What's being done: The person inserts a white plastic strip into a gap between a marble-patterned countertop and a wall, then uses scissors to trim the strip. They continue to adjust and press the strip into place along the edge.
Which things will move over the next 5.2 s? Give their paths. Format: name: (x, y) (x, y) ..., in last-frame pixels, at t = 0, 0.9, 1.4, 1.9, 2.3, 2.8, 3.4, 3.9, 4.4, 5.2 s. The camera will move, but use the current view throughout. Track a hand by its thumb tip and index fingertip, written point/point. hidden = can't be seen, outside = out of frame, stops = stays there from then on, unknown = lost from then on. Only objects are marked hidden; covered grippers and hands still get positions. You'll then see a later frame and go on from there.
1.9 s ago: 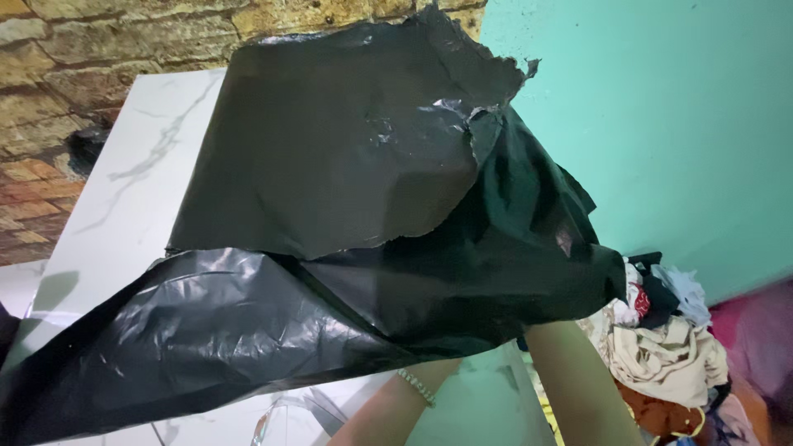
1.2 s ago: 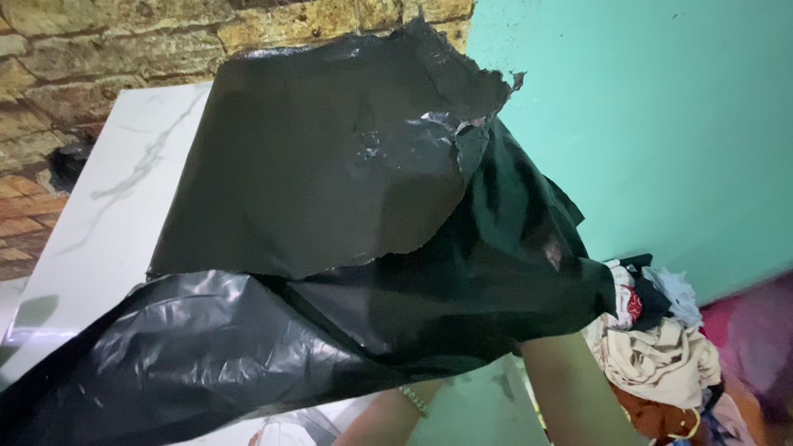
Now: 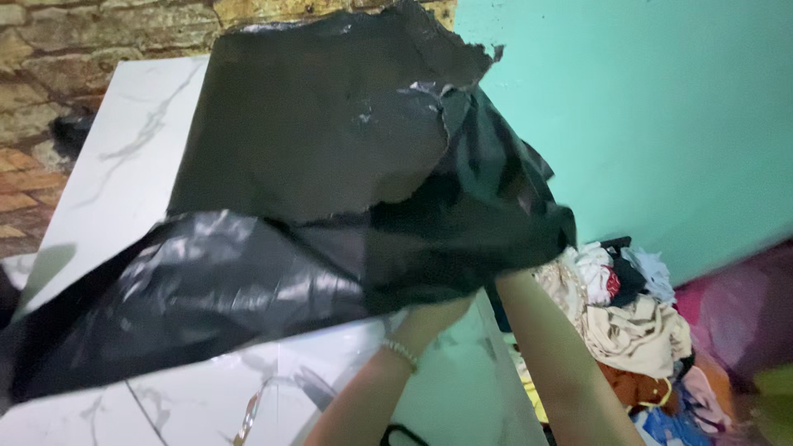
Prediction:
thin white plastic strip: hidden (486, 286) (495, 289) (496, 300) (497, 299) (501, 309) (492, 302) hidden hidden hidden
right hand: (463, 216)/(470, 203) (466, 247)/(458, 232) (468, 246)/(467, 231) (481, 266)/(479, 244) (489, 278)/(485, 257) (486, 278)/(484, 252) (465, 216)/(467, 212) (463, 213)/(468, 206) (477, 194)/(486, 185) (478, 205)/(490, 193)

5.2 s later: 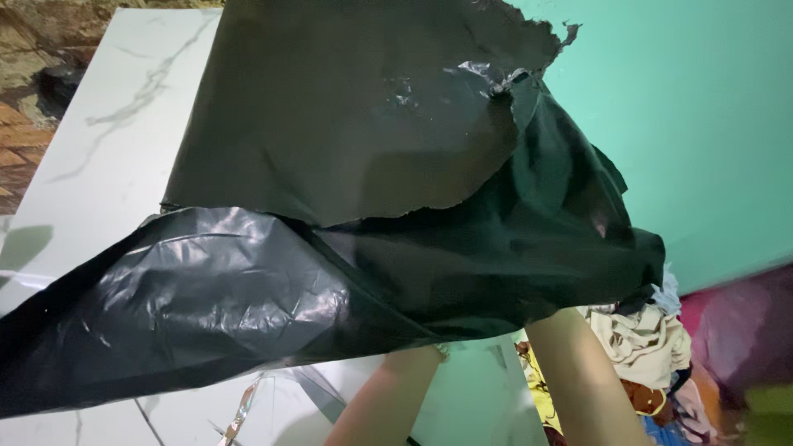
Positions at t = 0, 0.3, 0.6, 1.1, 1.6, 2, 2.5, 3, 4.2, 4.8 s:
blue plastic storage box: (343, 333) (343, 333) (343, 333) (343, 333) (343, 333) (343, 333) (311, 296) (310, 281) (219, 278) (219, 278)
torn black plastic wrapping: (359, 211) (359, 211) (359, 211) (359, 211) (359, 211) (359, 211) (305, 186) (297, 181) (149, 202) (149, 202)
white marble-patterned panel: (118, 124) (118, 124) (118, 124) (118, 124) (118, 124) (118, 124) (51, 142) (16, 120) outside hidden
thin white plastic strip: hidden hidden hidden hidden hidden hidden hidden hidden (497, 293) (488, 277)
left hand: (468, 265)/(460, 255) (468, 266)/(460, 257) (467, 265)/(460, 255) (457, 258)/(450, 251) (456, 252)/(449, 247) (463, 261)/(457, 254) (177, 311)/(181, 301) (116, 241)/(141, 211) (351, 364)/(363, 339) (471, 249)/(467, 216)
right hand: (494, 210)/(507, 199) (493, 221)/(507, 208) (506, 225)/(522, 212) (495, 223)/(511, 207) (434, 241)/(447, 213) (419, 251)/(417, 228) (409, 236)/(407, 210) (403, 224)/(385, 213) (487, 245)/(490, 225) (479, 257)/(479, 243)

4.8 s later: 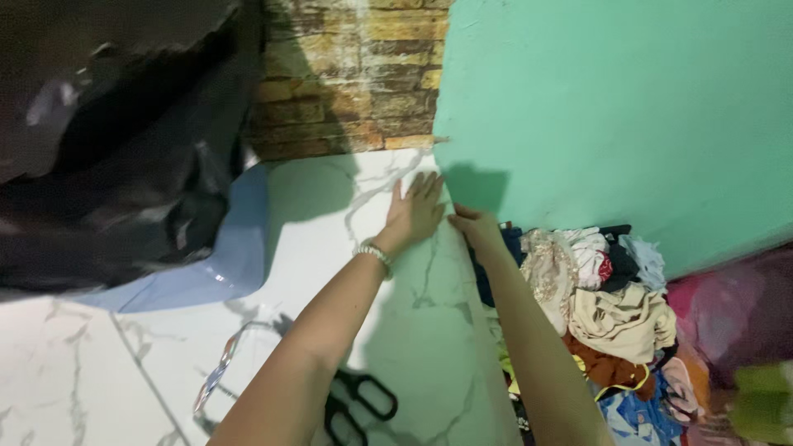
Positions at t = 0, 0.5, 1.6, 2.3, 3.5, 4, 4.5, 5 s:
thin white plastic strip: (461, 235) (465, 235) (473, 257) (472, 253) (466, 237) (462, 232) (456, 220) (452, 208)
left hand: (441, 207)/(438, 176) (453, 185)/(445, 153) (467, 255)/(476, 250) (464, 235)/(474, 231) (455, 228)/(466, 225) (447, 208)/(461, 211) (446, 210)/(456, 211) (440, 199)/(444, 198)
right hand: (451, 216)/(454, 204) (460, 241)/(469, 215) (469, 262)/(474, 260) (471, 268)/(479, 263) (464, 243)/(468, 236) (462, 241)/(468, 236) (455, 224)/(461, 224) (453, 213)/(458, 214)

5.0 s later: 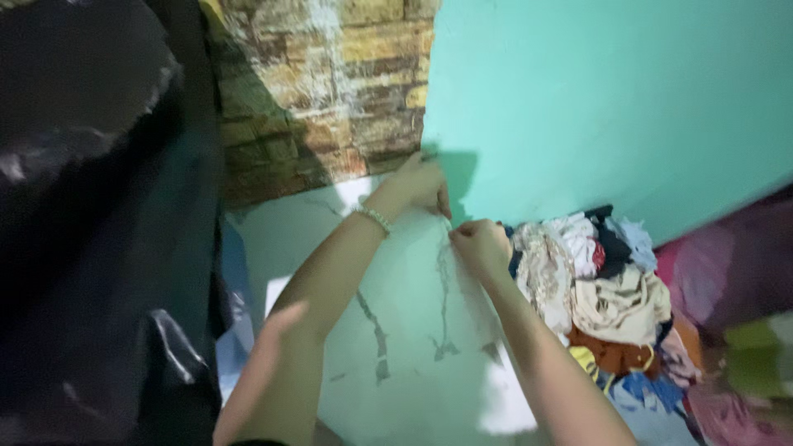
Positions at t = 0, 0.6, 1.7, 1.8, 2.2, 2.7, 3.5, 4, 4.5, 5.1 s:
thin white plastic strip: (449, 228) (442, 211) (439, 207) (438, 205) (436, 202) (436, 202) (438, 200) (444, 207) stops
left hand: (433, 218)/(438, 216) (434, 209)/(441, 202) (438, 199)/(427, 169) (428, 198)/(425, 176) (433, 188)/(436, 183) (434, 198)/(433, 192) (423, 190)/(427, 174) (423, 192)/(428, 181) (436, 194)/(430, 185) (429, 188)/(420, 168)
right hand: (452, 235)/(456, 234) (443, 219)/(448, 216) (439, 210)/(444, 209) (440, 207)/(443, 206) (438, 205)/(440, 203) (439, 200)/(444, 198) (436, 191)/(438, 184) (444, 197)/(438, 189) (440, 192)/(437, 190) (440, 191)/(436, 186)

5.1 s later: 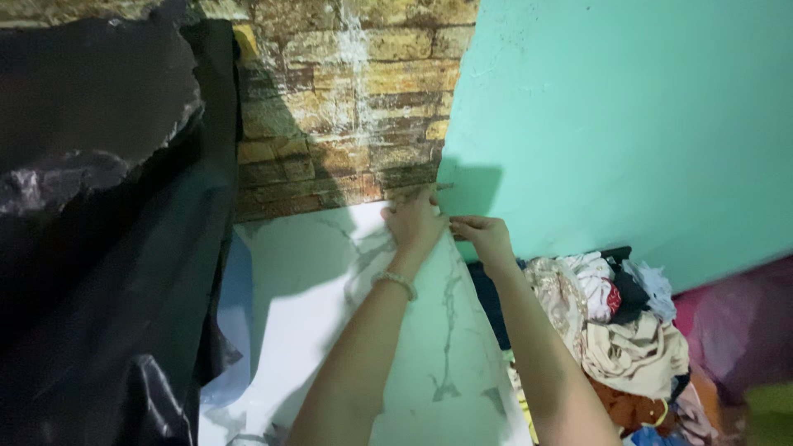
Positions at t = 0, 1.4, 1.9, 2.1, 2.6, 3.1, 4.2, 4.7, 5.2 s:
thin white plastic strip: (456, 243) (459, 248) (466, 260) (469, 261) (475, 275) (483, 294) (484, 296) (493, 315) (488, 332)
left hand: (444, 219)/(435, 198) (444, 218)/(434, 204) (451, 215)/(440, 196) (451, 215)/(438, 200) (448, 216)/(436, 203) (447, 215)/(439, 194) (452, 216)/(443, 190) (458, 235)/(435, 194) (480, 341)/(483, 331)
right hand: (454, 223)/(451, 218) (453, 236)/(452, 231) (468, 253)/(463, 248) (475, 261)/(466, 258) (485, 283)/(479, 274) (499, 326)/(488, 315) (492, 326)/(494, 327) (530, 340)/(522, 335) (492, 347)/(491, 344)

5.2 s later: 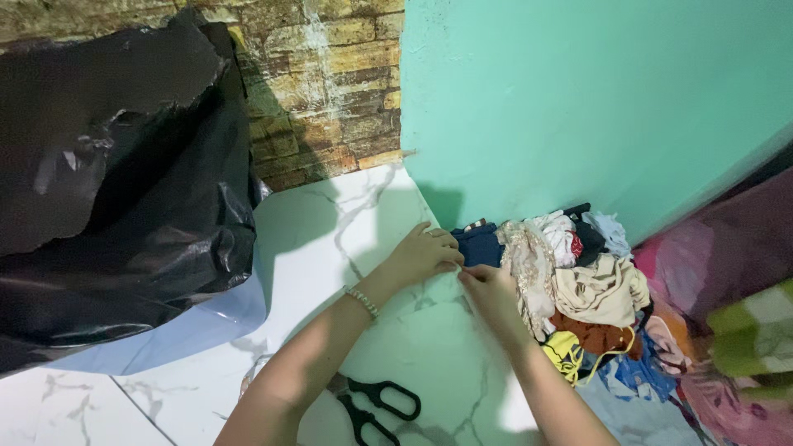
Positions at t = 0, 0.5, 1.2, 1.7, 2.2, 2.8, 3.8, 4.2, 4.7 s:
black-handled scissors: (356, 394) (356, 394) (356, 394) (356, 394) (353, 376) (341, 400) stops
thin white plastic strip: (461, 268) (460, 265) (468, 277) (458, 260) (468, 262) (480, 270) (439, 254) stops
left hand: (453, 272)/(455, 265) (457, 269)/(459, 266) (404, 299)/(408, 260) (357, 412)/(360, 369) (415, 387)/(416, 346) outside (473, 398)/(453, 328) (475, 406)/(456, 339) (472, 397)/(456, 328)
right hand: (463, 275)/(463, 275) (461, 269)/(463, 270) (471, 261)/(472, 255) (456, 256)/(459, 253) (469, 253)/(469, 258) (475, 258)/(474, 254) (445, 273)/(446, 250) (415, 218)/(418, 197) (427, 263)/(430, 225)

